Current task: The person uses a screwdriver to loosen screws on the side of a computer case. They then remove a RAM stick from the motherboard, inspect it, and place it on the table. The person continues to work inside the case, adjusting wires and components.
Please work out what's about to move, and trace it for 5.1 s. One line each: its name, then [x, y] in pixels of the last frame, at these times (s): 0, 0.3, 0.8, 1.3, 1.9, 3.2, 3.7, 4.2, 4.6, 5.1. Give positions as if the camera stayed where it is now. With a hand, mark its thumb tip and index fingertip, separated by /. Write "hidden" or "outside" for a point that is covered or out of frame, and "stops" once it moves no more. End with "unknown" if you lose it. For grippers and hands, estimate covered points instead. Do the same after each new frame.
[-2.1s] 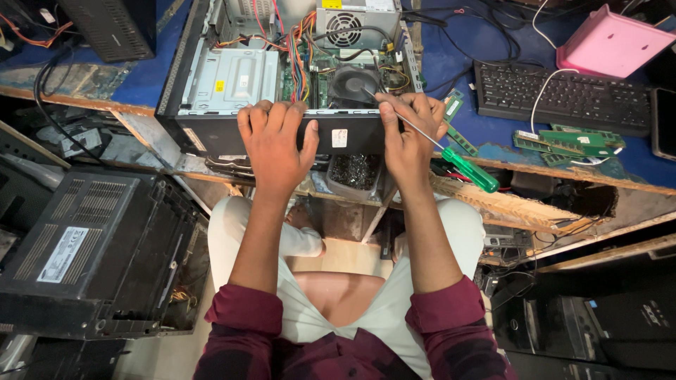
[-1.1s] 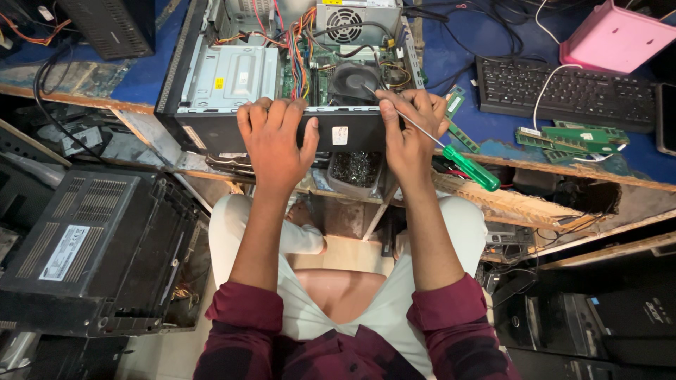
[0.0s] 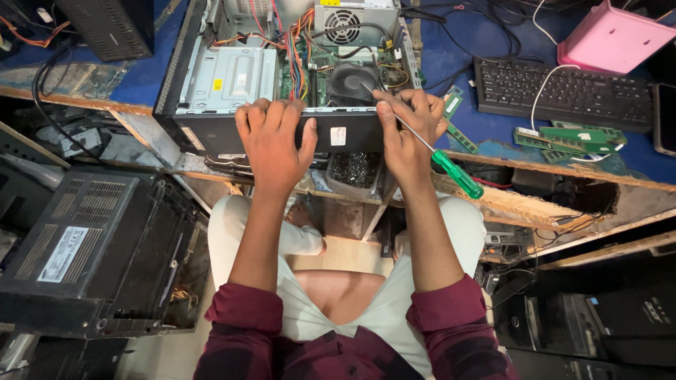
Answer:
green-handled screwdriver: [425, 144] [425, 144] [424, 144] [424, 144] [421, 144] [423, 154] [456, 157] [459, 156] [464, 150] [542, 145]

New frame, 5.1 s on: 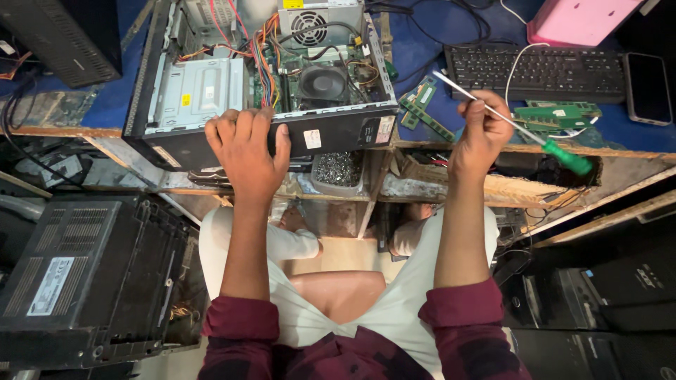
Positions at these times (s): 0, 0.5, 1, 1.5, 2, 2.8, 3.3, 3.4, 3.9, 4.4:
green-handled screwdriver: [513, 125] [504, 101] [497, 105] [468, 132] [450, 149] [423, 84] [424, 77] [434, 93] stops
right hand: [478, 102]/[473, 97] [454, 97]/[448, 105] [451, 98]/[443, 108] [415, 104]/[411, 104] [402, 110]/[400, 109] [443, 111]/[451, 107] [440, 109]/[442, 100] [437, 103]/[440, 94] [402, 24]/[400, 15] [400, 5]/[394, 7]

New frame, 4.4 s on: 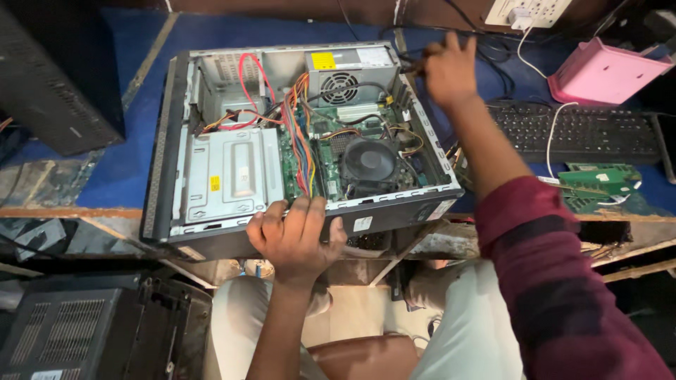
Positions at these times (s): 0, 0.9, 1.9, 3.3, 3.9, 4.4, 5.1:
black power cable with plug: [416, 66] [429, 121] stops
left hand: [338, 215]/[319, 197] [339, 223]/[323, 204] [357, 237]/[331, 214] [359, 236]/[330, 211] [359, 238]/[323, 216] [358, 235]/[333, 198] [351, 239]/[328, 178]
right hand: [426, 68]/[418, 69] [313, 112]/[304, 109] [322, 134]/[307, 120] [323, 134]/[311, 121] [322, 138]/[310, 125] [325, 138]/[313, 127] [330, 140]/[312, 122]

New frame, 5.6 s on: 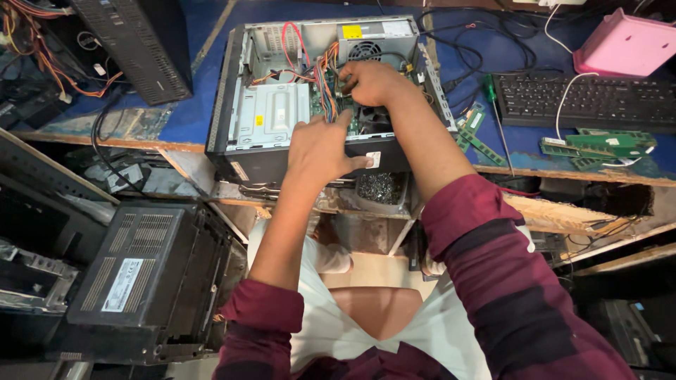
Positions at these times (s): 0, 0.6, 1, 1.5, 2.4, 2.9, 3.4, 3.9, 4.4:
green RAM stick: hidden hidden hidden [340, 100] [436, 108] [423, 120] [420, 121] [394, 135] [383, 134]
left hand: [366, 167]/[346, 115] [368, 165]/[341, 132] [367, 164]/[344, 144] [369, 163]/[351, 135] [372, 167]/[350, 140] [371, 166]/[347, 141] [373, 165]/[352, 139] [377, 156]/[362, 139] [367, 159]/[356, 152]
right hand: [360, 92]/[344, 76] [361, 93]/[345, 80] [357, 94]/[348, 83] [348, 85]/[341, 75] [475, 96]/[488, 73] [464, 105]/[469, 88] [458, 106]/[464, 91] [423, 120]/[428, 102] [401, 124]/[403, 109]

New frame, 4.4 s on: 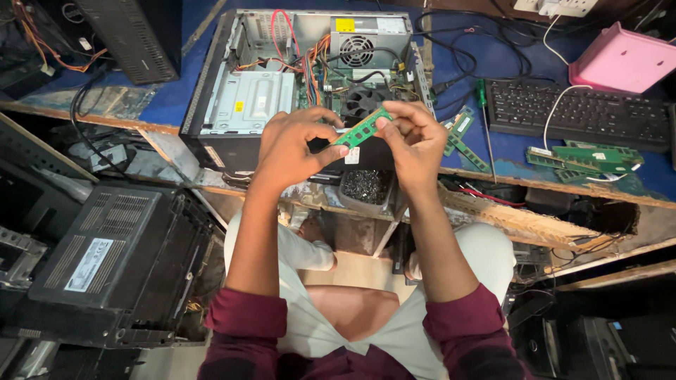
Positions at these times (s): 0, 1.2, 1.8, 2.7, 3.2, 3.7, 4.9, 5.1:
green RAM stick: [362, 130] [351, 129] [350, 133] [357, 131] [535, 114] [600, 161] [591, 161] [591, 161]
left hand: [344, 154]/[333, 146] [340, 143]/[336, 144] [336, 128]/[328, 140] [342, 135]/[328, 150] [354, 144]/[343, 130] [355, 143]/[340, 134] [337, 177]/[322, 153] [337, 189]/[322, 164]
right hand: [381, 121]/[385, 106] [364, 128]/[368, 103] [367, 157]/[366, 123] [373, 131]/[377, 118] [559, 119]/[568, 114] [625, 171]/[640, 164] [643, 37]/outside [649, 31]/[668, 34]

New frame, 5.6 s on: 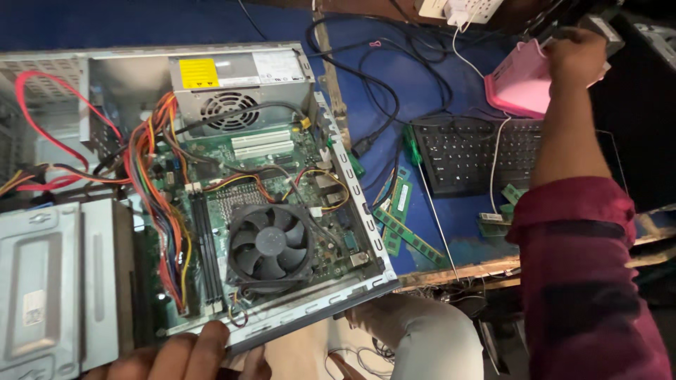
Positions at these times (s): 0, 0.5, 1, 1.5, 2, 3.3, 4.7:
bunch of RAM sticks: hidden [607, 36] [414, 365] outside [308, 367] outside outside
blue RAM stick: hidden hidden outside outside outside [516, 257] [585, 329]
left hand: [247, 355]/[215, 325] [248, 337]/[209, 327] outside outside/[326, 359] outside/[326, 361] outside outside
right hand: [555, 42]/[565, 28] outside [419, 346]/[419, 256] outside/[265, 379] [330, 354]/[314, 312] [480, 228]/[484, 220] [343, 361]/[303, 327]

